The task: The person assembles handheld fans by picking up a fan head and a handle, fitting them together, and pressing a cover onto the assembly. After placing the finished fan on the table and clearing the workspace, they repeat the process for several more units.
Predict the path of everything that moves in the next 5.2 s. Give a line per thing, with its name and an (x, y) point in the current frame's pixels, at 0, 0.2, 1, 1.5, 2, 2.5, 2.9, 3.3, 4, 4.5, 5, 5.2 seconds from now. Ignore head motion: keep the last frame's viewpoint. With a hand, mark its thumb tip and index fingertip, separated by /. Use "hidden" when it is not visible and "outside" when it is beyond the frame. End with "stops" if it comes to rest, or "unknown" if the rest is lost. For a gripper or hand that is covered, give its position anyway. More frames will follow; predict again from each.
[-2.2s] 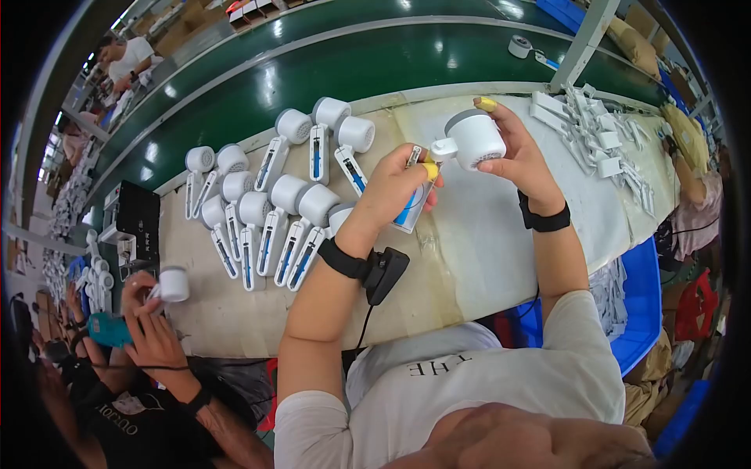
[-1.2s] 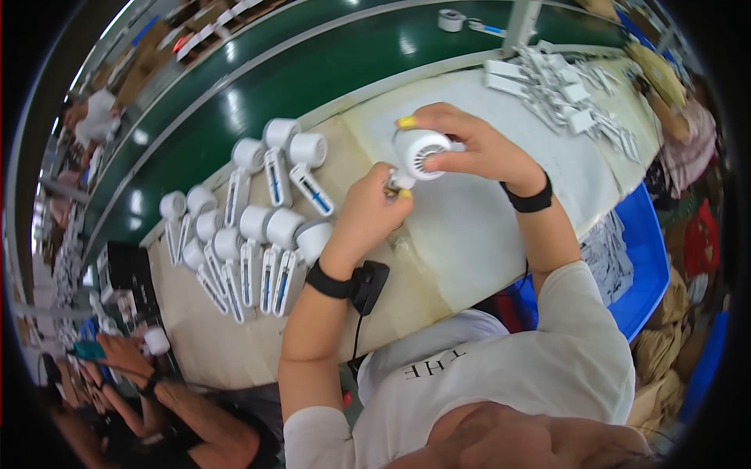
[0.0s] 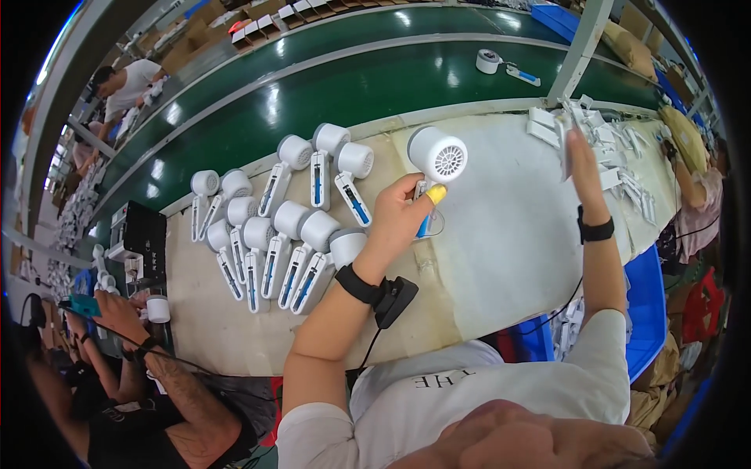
white round fan head: (438, 155) (405, 147) (355, 163) (308, 156) (220, 148) (197, 275) (199, 263) stops
white fan handle with blue battery: (426, 216) (432, 196) (403, 169) (405, 171) (247, 224) (209, 314) (205, 303) stops
white plastic handle cover: (566, 150) (509, 150) (417, 183) (406, 184) (256, 230) (214, 324) (213, 318) (211, 307) stops
white round fan head: (487, 61) (487, 61) (487, 61) (487, 61) (487, 61) (487, 61) (438, 22) (435, 89) (455, 170) (462, 210) (463, 229) (466, 234)
white fan handle with blue battery: (523, 76) (523, 76) (523, 76) (523, 76) (523, 76) (492, 75) (485, 75) (444, 96) (419, 205) (390, 218) (399, 210) (400, 207)
left hand: (438, 194)/(436, 183) (424, 175)/(425, 166) (396, 168)/(383, 149) (362, 161)/(354, 135) (226, 198)/(203, 185) (202, 293)/(182, 287) (215, 265)/(187, 234) (387, 163)/(391, 154) (420, 179)/(416, 164) (409, 215)/(413, 180) (406, 191)/(402, 163) (396, 177)/(403, 165)
right hand: (574, 134)/(572, 122) (501, 155)/(503, 121) (416, 196)/(410, 146) (418, 198)/(421, 198) (443, 196)/(430, 173) (494, 84)/(496, 75) (484, 88)/(492, 83) (437, 113)/(440, 105) (448, 194)/(440, 152) (454, 166)/(441, 163) (439, 194)/(432, 175) (433, 199)/(426, 174)

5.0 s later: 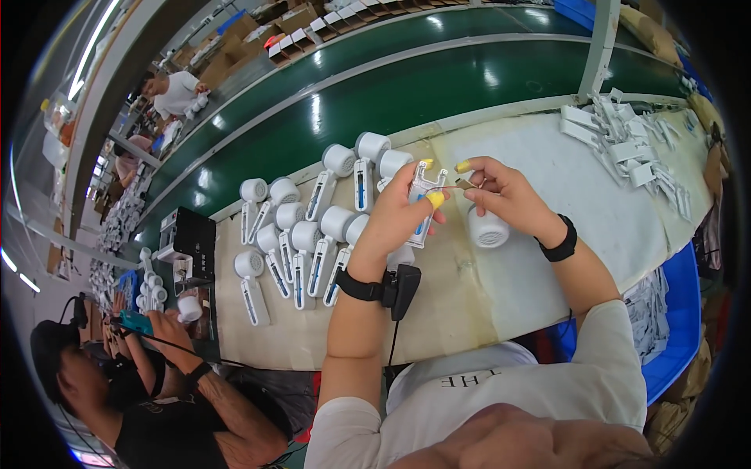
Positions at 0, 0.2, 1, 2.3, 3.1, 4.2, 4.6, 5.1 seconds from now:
white round fan head: (488, 226) (493, 231) (458, 206) hidden hidden hidden hidden (489, 197)
white fan handle with blue battery: (422, 209) (423, 207) (455, 179) (460, 198) (459, 196) (461, 194) (460, 195) (453, 206)
left hand: (439, 193)/(435, 166) (430, 180)/(436, 168) (453, 181)/(451, 163) (456, 208)/(463, 169) (466, 205)/(461, 174) (467, 197)/(463, 172) (466, 197)/(462, 171) (450, 185)/(462, 172)
right hand: (471, 195)/(464, 176) (465, 199)/(458, 176) (485, 171)/(485, 157) (478, 203)/(482, 197) (476, 200)/(481, 192) (481, 195)/(483, 189) (481, 198)/(482, 189) (476, 200)/(479, 158)

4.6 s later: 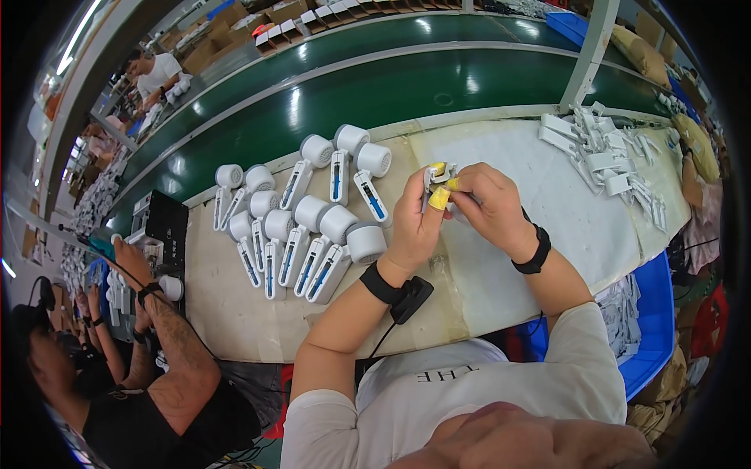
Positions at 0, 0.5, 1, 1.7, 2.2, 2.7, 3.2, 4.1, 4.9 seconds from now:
white round fan head: hidden (467, 189) (469, 157) (474, 183) (471, 193) (456, 171) (417, 148) (385, 155) (370, 157)
white fan handle with blue battery: (438, 190) (430, 200) (410, 203) (438, 205) (438, 222) (454, 238) (454, 204) (432, 171) (432, 171)
white plastic handle cover: hidden hidden hidden hidden hidden hidden (630, 177) (437, 201) (446, 209)
left hand: (443, 193)/(440, 168) (428, 180)/(440, 168) (407, 173)/(421, 166) (448, 214)/(440, 201) (453, 219)/(450, 217) (461, 216)/(471, 210) (439, 177)/(444, 164) (417, 180)/(416, 151) (407, 170)/(408, 146)
right hand: (457, 195)/(459, 186) (452, 197)/(458, 155) (473, 183)/(474, 128) (486, 196)/(467, 159) (478, 202)/(461, 169) (588, 160)/(590, 156) (624, 188)/(638, 176) (441, 214)/(439, 176) (449, 216)/(449, 186)

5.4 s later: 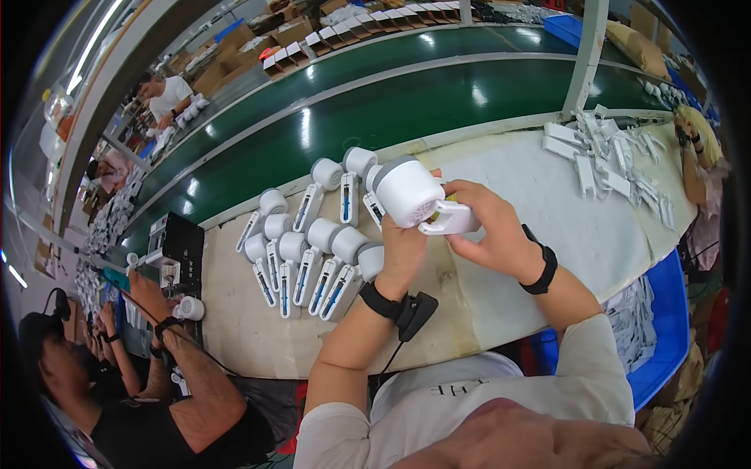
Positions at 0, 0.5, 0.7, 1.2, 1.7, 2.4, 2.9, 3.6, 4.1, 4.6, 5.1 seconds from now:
white round fan head: (406, 191) (382, 181) (382, 181) (390, 192) (372, 187) (298, 184) (228, 265) (214, 285) (204, 299) hidden hidden
white fan handle with blue battery: (452, 202) (446, 191) (448, 190) (442, 193) (452, 198) (315, 249) hidden hidden (179, 303) hidden hidden
white plastic handle cover: (452, 219) (456, 203) (453, 202) (444, 210) (437, 212) (331, 249) hidden hidden hidden hidden hidden
white handheld fan: (257, 217) (257, 217) (257, 217) (257, 217) (257, 217) (257, 217) (257, 217) (240, 229) (199, 239) (209, 297) (209, 297)
left hand: (433, 207)/(427, 174) (413, 188)/(414, 166) (412, 191)/(414, 168) (423, 198)/(414, 173) (410, 201)/(402, 169) (317, 212)/(302, 198) (232, 278)/(223, 279) (264, 217)/(261, 211) (226, 226)/(214, 223) (260, 271)/(244, 262) (275, 263)/(266, 265)
right hand: (456, 234)/(453, 202) (463, 218)/(452, 182) (462, 217)/(453, 183) (445, 226)/(439, 187) (451, 230)/(446, 214) (456, 229)/(448, 213) (446, 239)/(439, 225) (441, 244)/(433, 233) (440, 247)/(431, 237) (436, 253)/(429, 243) (436, 258)/(429, 247)

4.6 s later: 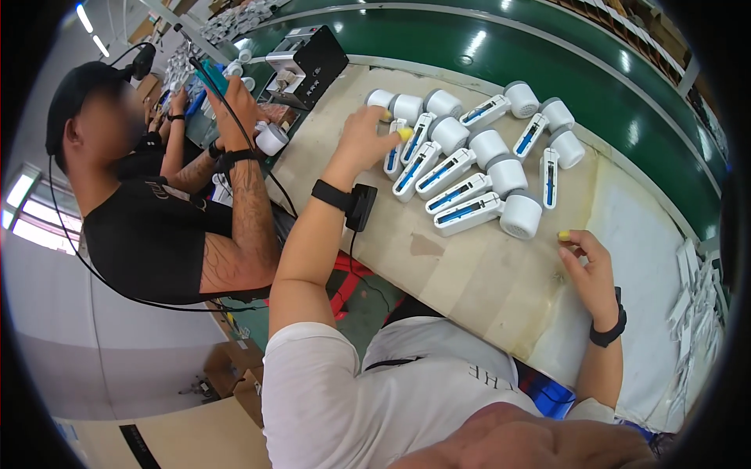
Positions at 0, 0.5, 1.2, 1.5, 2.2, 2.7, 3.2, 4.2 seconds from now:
white handheld fan: (375, 115) (375, 115) (375, 115) (375, 115) (354, 112) (324, 93) (331, 90) (331, 90)
white handheld fan: (399, 129) (402, 117) (391, 125) (395, 121) (376, 114) (340, 95) (349, 91) (349, 91)
white handheld fan: (426, 122) (426, 122) (416, 131) (419, 129) (396, 117) (356, 98) (369, 94) (369, 94)
white handheld fan: (429, 154) (429, 154) (432, 154) (433, 153) (409, 138) (365, 114) (371, 112) (396, 103)
white handheld fan: (498, 106) (498, 106) (498, 106) (498, 106) (498, 106) (498, 106) (498, 106) (511, 98)
left hand: (393, 136)/(381, 116) (412, 138)/(399, 134) (422, 164)/(393, 150) (424, 165)/(412, 132) (403, 150)/(396, 132) (355, 125)/(353, 111) (413, 104)/(411, 87) (515, 120)/(501, 110)
right hand: (565, 252)/(566, 238) (562, 256)/(563, 241) (557, 256)/(559, 244) (558, 258)/(559, 244) (557, 258)/(558, 246) (555, 257)/(555, 247) (555, 259)/(556, 247) (548, 263)/(549, 248)

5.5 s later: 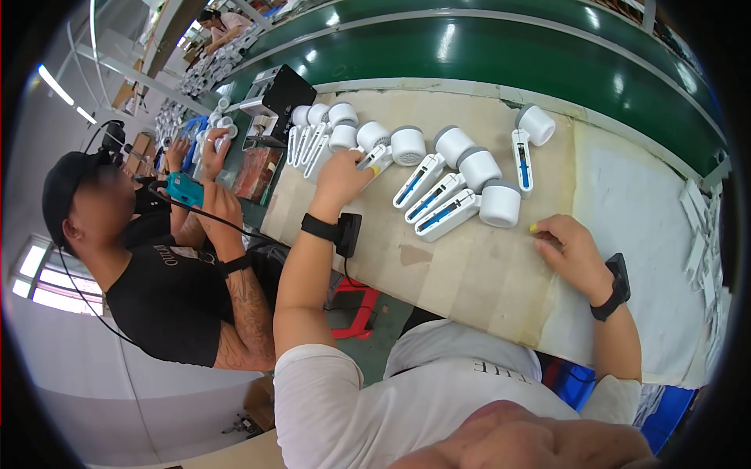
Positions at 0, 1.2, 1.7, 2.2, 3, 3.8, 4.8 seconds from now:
white handheld fan: (432, 166) (414, 161) (377, 151) stops
white handheld fan: (452, 184) (428, 182) (394, 164) (406, 154) stops
white handheld fan: (467, 205) (432, 204) (396, 188) (411, 184) stops
white handheld fan: (357, 152) (350, 135) stops
white handheld fan: (383, 155) (370, 137) stops
white handheld fan: (522, 144) (522, 144) (522, 144) (522, 144) (520, 147) (474, 223) (433, 220)
left hand: (370, 171)/(363, 162) (422, 213)/(417, 171) (389, 209)/(396, 166) (430, 185)/(426, 161) (525, 150)/(509, 150) (466, 233)/(471, 217) (405, 192)/(396, 178)

